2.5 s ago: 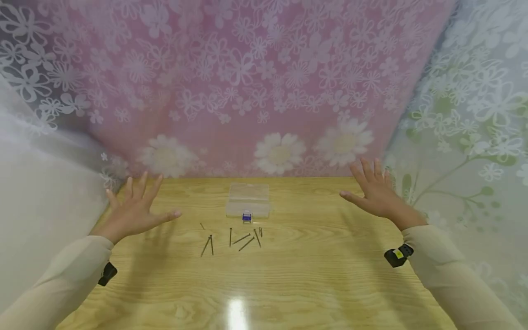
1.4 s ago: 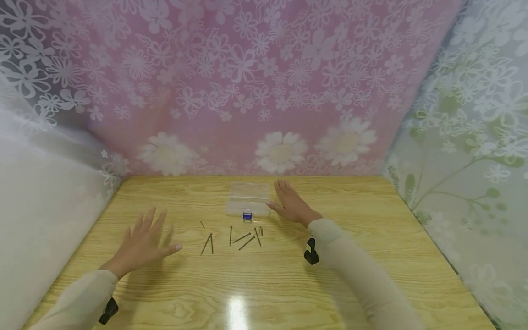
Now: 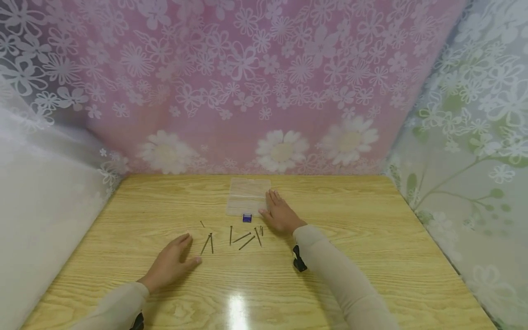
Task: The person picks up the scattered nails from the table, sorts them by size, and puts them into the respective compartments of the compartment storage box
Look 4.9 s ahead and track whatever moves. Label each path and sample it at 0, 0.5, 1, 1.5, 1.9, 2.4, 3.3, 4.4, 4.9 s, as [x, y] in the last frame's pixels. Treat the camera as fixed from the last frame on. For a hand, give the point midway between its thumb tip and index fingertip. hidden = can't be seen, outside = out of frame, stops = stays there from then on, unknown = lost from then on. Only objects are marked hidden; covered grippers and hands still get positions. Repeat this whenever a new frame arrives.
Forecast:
long dark nail: [206, 244] [206, 244] [206, 242] [205, 245] [204, 244] [206, 231] [238, 197] [250, 201] [251, 204]
left hand: [202, 246] [209, 249] [208, 252] [205, 253] [203, 252] [205, 239] [237, 199] [250, 197] [246, 195]

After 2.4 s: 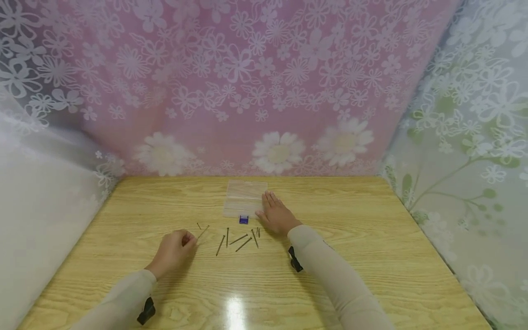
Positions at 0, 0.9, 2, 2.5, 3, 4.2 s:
long dark nail: [202, 233] [234, 199] [247, 202] stops
left hand: [202, 241] [233, 201] [247, 198] [243, 196] [228, 214] [219, 249]

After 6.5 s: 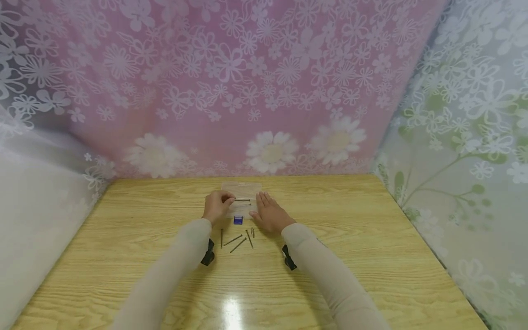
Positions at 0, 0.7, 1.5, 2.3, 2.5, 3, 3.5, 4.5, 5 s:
long dark nail: [222, 238] [222, 238] [222, 238] [222, 238] [222, 237] [219, 237] [219, 238] [222, 226] [229, 201]
left hand: [240, 198] [242, 201] [239, 200] [226, 235] [227, 241] [223, 245] [220, 242] [223, 232] [230, 205]

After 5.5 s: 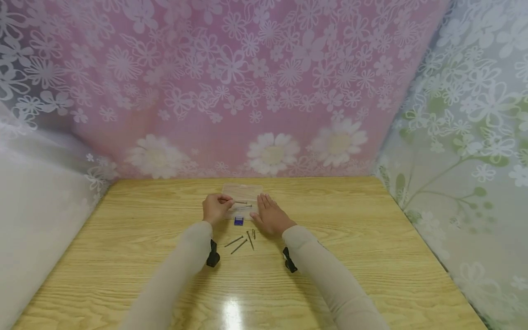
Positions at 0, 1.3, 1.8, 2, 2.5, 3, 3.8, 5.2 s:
long dark nail: [234, 241] [234, 241] [234, 241] [234, 241] [234, 241] [235, 240] [235, 238] [238, 196]
left hand: [239, 200] [236, 202] [231, 221] [233, 231] [236, 243] [237, 243] [235, 242] [239, 198]

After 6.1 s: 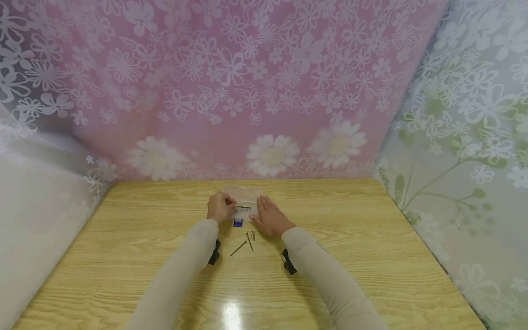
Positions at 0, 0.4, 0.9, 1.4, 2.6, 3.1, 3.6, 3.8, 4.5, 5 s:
long dark nail: [238, 248] [238, 248] [238, 248] [240, 247] [239, 249] [239, 250] [240, 251] [241, 246] [232, 204] [238, 202]
left hand: [243, 204] [239, 202] [238, 226] [242, 248] [238, 251] [238, 251] [239, 251] [238, 248] [231, 207] [237, 199]

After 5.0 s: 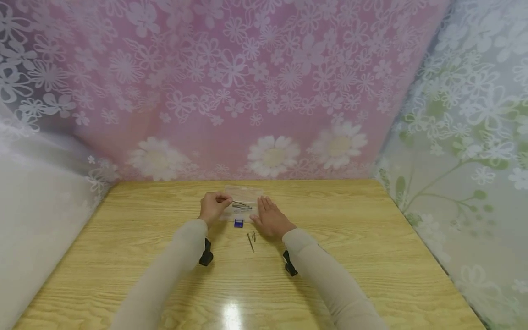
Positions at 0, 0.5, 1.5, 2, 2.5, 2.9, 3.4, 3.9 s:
long dark nail: [250, 242] [250, 242] [250, 242] [250, 242] [250, 242] [251, 246] [250, 246] [238, 219]
left hand: [238, 200] [240, 202] [239, 206] [249, 229] [255, 235] [254, 237] [251, 239] [238, 215]

